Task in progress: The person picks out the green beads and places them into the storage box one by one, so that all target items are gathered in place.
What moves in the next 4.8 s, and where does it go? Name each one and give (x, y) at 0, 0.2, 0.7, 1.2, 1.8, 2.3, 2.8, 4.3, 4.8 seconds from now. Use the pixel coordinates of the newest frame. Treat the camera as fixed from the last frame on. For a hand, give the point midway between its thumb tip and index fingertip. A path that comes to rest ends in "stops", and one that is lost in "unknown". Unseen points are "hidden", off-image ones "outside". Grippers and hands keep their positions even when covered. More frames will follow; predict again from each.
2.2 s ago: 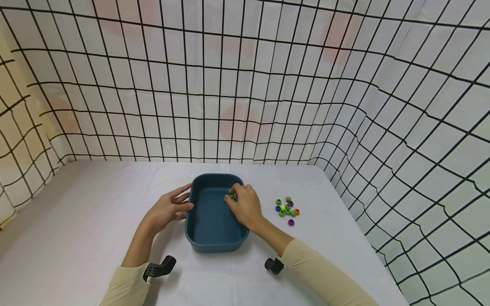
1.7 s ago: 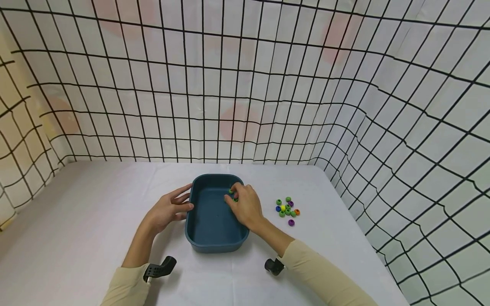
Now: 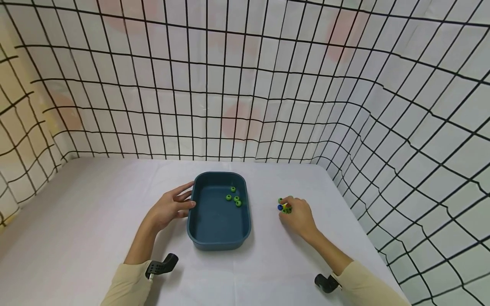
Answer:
green bead: (284, 211) (284, 211) (284, 212) (284, 212) (275, 202) (259, 192) (242, 190) (230, 197) (227, 204)
right hand: (284, 208) (286, 211) (286, 212) (286, 212) (279, 201) (262, 192) (244, 189) (232, 196) (232, 197)

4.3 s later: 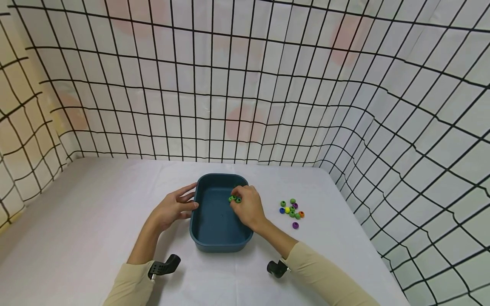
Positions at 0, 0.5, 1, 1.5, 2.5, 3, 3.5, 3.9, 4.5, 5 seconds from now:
green bead: (297, 216) (297, 216) (297, 216) (297, 216) hidden hidden (297, 214) (297, 213) (297, 213) (290, 203)
right hand: (235, 198) (235, 198) (242, 195) (264, 199) (291, 205) (299, 209) (299, 213) (299, 215) (299, 213) (292, 203)

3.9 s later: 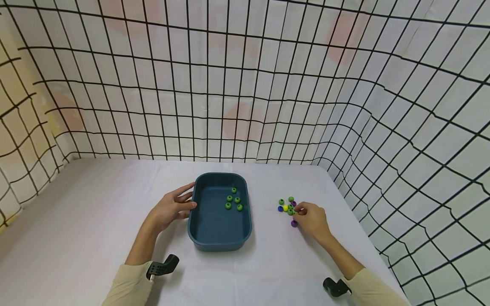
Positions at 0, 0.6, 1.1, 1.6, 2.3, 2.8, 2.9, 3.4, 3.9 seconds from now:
green bead: (296, 212) (295, 211) (288, 201) (272, 192) (255, 188) (246, 191) (244, 192) (238, 195) (234, 196)
right hand: (298, 213) (297, 212) (290, 202) (274, 192) (257, 188) (247, 191) (245, 192) (240, 193) (236, 195)

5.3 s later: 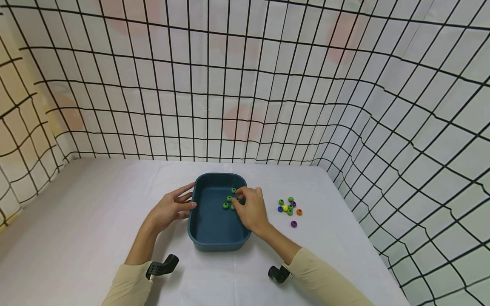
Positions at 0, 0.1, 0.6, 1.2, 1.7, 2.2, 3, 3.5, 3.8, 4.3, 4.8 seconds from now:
green bead: (289, 212) (289, 212) (289, 212) hidden hidden (290, 210) (291, 211) (292, 209) (290, 205) (281, 200) (269, 197)
right hand: (237, 196) (237, 196) (251, 192) (274, 197) (287, 204) (290, 208) (292, 211) (294, 209) (293, 206) (284, 200) (272, 197)

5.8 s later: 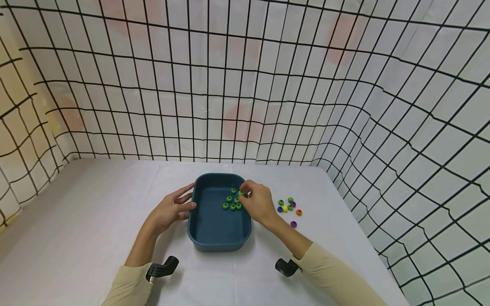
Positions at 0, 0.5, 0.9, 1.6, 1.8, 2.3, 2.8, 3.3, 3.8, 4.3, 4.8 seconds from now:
green bead: (241, 193) (234, 196) (232, 199) (231, 203) (231, 204) (230, 204) (228, 214) stops
right hand: (243, 192) (236, 195) (234, 199) (233, 203) (232, 204) (232, 205) (232, 204) (231, 203) (238, 196) (256, 191) (275, 191)

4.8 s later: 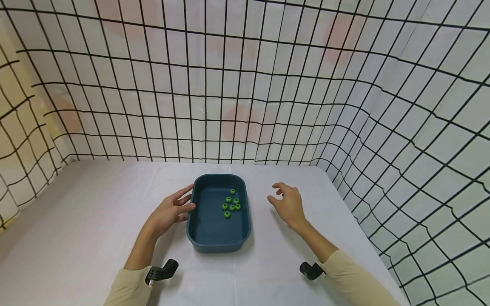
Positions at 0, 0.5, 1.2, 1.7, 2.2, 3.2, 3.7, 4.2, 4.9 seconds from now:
green bead: hidden hidden hidden (281, 200) (281, 200) (278, 196) (268, 192) (256, 192) (242, 196)
right hand: (274, 192) (282, 193) (283, 196) (283, 199) (283, 200) (280, 197) (271, 191) (258, 192) (244, 197)

